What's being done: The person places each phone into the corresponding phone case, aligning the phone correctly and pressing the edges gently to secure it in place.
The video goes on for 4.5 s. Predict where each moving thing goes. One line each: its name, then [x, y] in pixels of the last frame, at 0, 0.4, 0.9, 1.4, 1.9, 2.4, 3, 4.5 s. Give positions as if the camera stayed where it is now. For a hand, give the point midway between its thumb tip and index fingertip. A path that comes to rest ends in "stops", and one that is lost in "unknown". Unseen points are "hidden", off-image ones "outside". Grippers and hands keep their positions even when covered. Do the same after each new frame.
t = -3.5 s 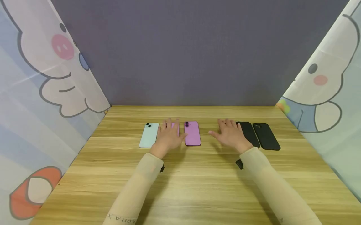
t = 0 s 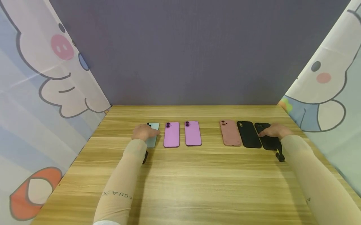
light blue phone: [151, 135] [150, 135] [150, 135] [149, 135] [150, 135] [150, 134] [151, 134] [156, 129]
black phone case: [268, 136] [268, 136] [268, 136] [268, 136] [268, 136] [268, 136] [268, 136] [262, 130]
right hand: [270, 133] [270, 132] [270, 132] [270, 133] [269, 133] [269, 134] [270, 134] [263, 131]

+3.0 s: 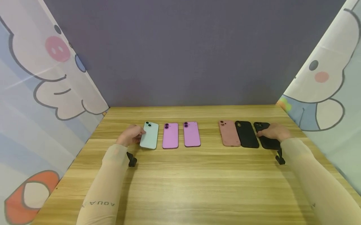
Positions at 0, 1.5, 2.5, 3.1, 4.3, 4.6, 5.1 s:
light blue phone: [149, 136] [154, 130] [162, 128] [166, 127] [172, 127] [174, 127] hidden
black phone case: [267, 136] [261, 130] [248, 128] [239, 126] [225, 126] [223, 126] hidden
left hand: [141, 134] [146, 129] [154, 126] [159, 125] [165, 125] [167, 125] unknown
right hand: [269, 133] [262, 131] [250, 130] [240, 128] [225, 128] [222, 128] unknown

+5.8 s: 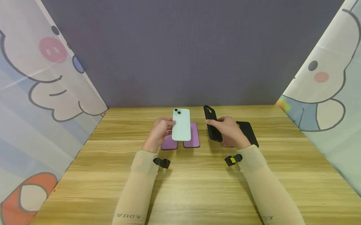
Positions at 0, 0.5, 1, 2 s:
black phone case: [213, 124] [208, 123] [205, 124] hidden
right hand: [214, 121] [208, 120] [205, 121] unknown

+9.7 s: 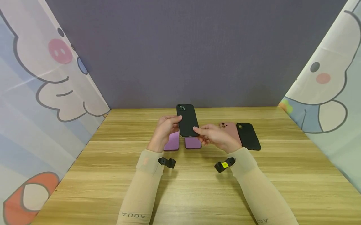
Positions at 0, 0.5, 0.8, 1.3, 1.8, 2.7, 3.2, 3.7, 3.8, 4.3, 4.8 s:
light blue phone: [188, 121] [195, 125] [198, 128] [201, 131] [200, 131] [195, 122] [196, 122] [195, 125] [194, 126] [194, 124] [188, 118]
black phone case: [188, 121] [195, 125] [198, 128] [201, 131] [200, 131] [195, 122] [196, 122] [195, 125] [194, 125] [194, 124] [188, 117]
left hand: [180, 117] [188, 120] [193, 123] [196, 126] [196, 125] [187, 118] [188, 117] [182, 115] [181, 114] [179, 113] [173, 110]
right hand: [196, 135] [200, 125] [205, 119] [208, 117] [208, 118] [196, 125] [199, 127] [199, 129] [199, 129] [200, 126] [200, 123]

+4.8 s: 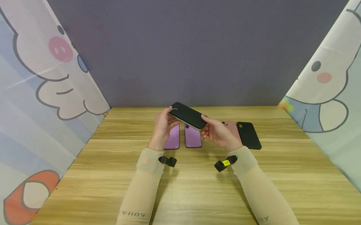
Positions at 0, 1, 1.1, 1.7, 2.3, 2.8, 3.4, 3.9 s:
light blue phone: [188, 117] [195, 113] stops
black phone case: [188, 116] [195, 112] stops
left hand: [173, 109] [181, 115] stops
right hand: [201, 122] [211, 118] stops

